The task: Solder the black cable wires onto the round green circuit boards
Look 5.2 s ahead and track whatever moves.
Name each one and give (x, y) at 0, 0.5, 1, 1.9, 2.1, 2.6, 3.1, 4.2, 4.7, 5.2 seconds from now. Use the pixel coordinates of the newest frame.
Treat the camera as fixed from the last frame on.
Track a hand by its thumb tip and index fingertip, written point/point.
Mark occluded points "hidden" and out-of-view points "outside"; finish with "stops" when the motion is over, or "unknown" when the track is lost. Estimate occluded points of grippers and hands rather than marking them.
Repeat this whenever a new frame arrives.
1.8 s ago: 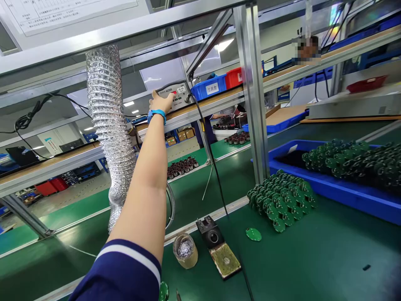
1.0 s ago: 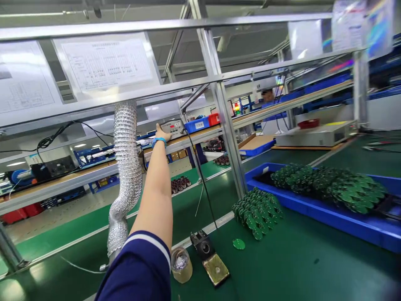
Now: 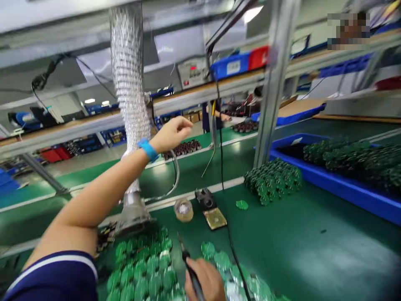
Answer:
soldering iron: (192, 274) (209, 300) (246, 299) outside outside outside outside (166, 300) outside outside
bunch of black cables: hidden (87, 285) (87, 285) (87, 285) (87, 285) (92, 286) outside (45, 233) (54, 264) outside
left hand: (187, 129)/(191, 126) outside outside outside outside (70, 295)/(81, 286) outside (43, 238)/(47, 237) unknown
right hand: (192, 271)/(189, 262) (199, 287)/(193, 270) outside unknown

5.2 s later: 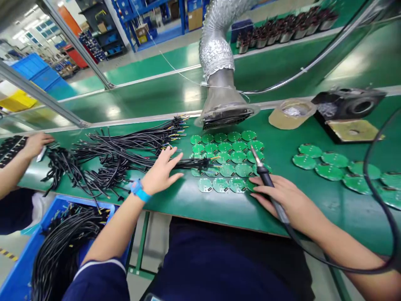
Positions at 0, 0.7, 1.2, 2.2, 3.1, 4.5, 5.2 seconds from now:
soldering iron: (271, 191) (282, 203) (267, 233) (250, 234) (239, 235) (247, 227) (275, 199)
bunch of black cables: (160, 163) (163, 162) (176, 161) stops
black cable: hidden hidden (170, 180) (168, 179) (168, 179) (170, 178) (179, 179)
left hand: (181, 172)/(182, 154) (214, 176)/(213, 176) (206, 193)/(204, 197) (204, 191)/(204, 194) (205, 191)/(204, 194) (205, 189)/(204, 194) (214, 162)/(212, 159)
right hand: (256, 194)/(253, 190) (263, 197)/(257, 181) (247, 222)/(244, 218) (234, 221)/(228, 218) (225, 220)/(221, 216) (231, 214)/(225, 209) (255, 190)/(257, 178)

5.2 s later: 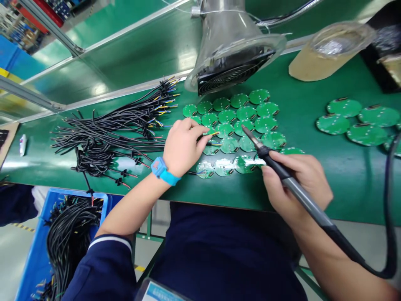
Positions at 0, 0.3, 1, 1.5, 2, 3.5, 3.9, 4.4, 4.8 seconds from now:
soldering iron: (288, 180) (304, 187) (301, 224) (289, 220) (282, 224) (283, 218) (310, 218) (325, 219) (348, 228)
black cable: (160, 140) (157, 137) (174, 161) (173, 161) (173, 162) (171, 163) (173, 162) (180, 163) (180, 163)
black cable: hidden hidden hidden hidden hidden hidden hidden (163, 137) (183, 154)
left hand: (210, 138)/(208, 135) (204, 133)/(206, 129) (222, 171)/(222, 176) (223, 172)/(221, 175) (223, 172)/(219, 176) (219, 169)/(219, 175) (223, 168)/(218, 172) (216, 127)/(214, 129) (241, 170)/(239, 171)
right hand: (262, 168)/(266, 155) (272, 171)/(279, 159) (270, 205)/(268, 198) (264, 204)/(259, 200) (255, 202)/(252, 197) (256, 197)/(252, 194) (281, 198)/(281, 191) (290, 197)/(293, 191) (307, 207)/(313, 200)

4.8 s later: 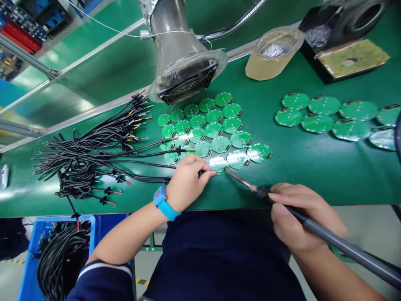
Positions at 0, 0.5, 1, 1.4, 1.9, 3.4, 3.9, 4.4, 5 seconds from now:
soldering iron: (301, 219) (292, 222) (283, 226) (284, 227) (277, 222) (299, 213) (320, 216) (342, 219) (329, 222)
black cable: (160, 166) (162, 164) (164, 165) (164, 165) (164, 166) (160, 165) (168, 167) stops
black cable: hidden hidden hidden hidden hidden hidden (140, 156) (176, 161) (179, 162)
left hand: (215, 173)/(212, 175) (215, 171)/(215, 178) (216, 171)/(215, 178) (216, 170)/(215, 179) (216, 169)/(214, 179) (211, 168)/(209, 176) (189, 150)/(190, 148) (239, 164)/(238, 168) (240, 165)/(238, 171)
right hand: (271, 202)/(270, 196) (263, 204)/(260, 200) (256, 207)/(251, 204) (258, 207)/(253, 204) (251, 203)/(245, 200) (268, 193)/(265, 190) unknown

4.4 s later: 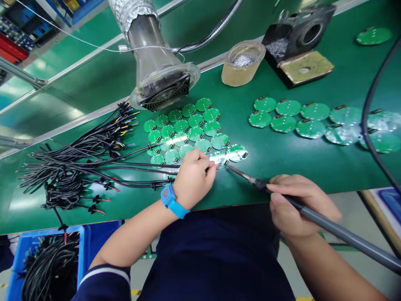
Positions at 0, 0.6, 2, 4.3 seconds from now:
soldering iron: (301, 209) (290, 213) (286, 203) (329, 205)
left hand: (218, 165)/(218, 169) (218, 166)/(218, 172) (216, 164)/(215, 170) (239, 158)/(233, 166)
right hand: (270, 191)/(269, 190) (261, 196)/(257, 191) (259, 187)/(254, 183) (292, 186)/(291, 184)

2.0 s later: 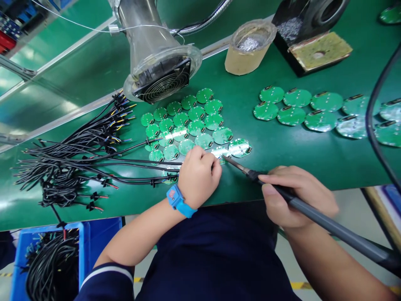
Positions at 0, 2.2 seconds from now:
soldering iron: (293, 201) (339, 203)
left hand: (217, 159)/(216, 166) (242, 153)/(235, 161)
right hand: (263, 184)/(259, 180) (299, 183)/(298, 181)

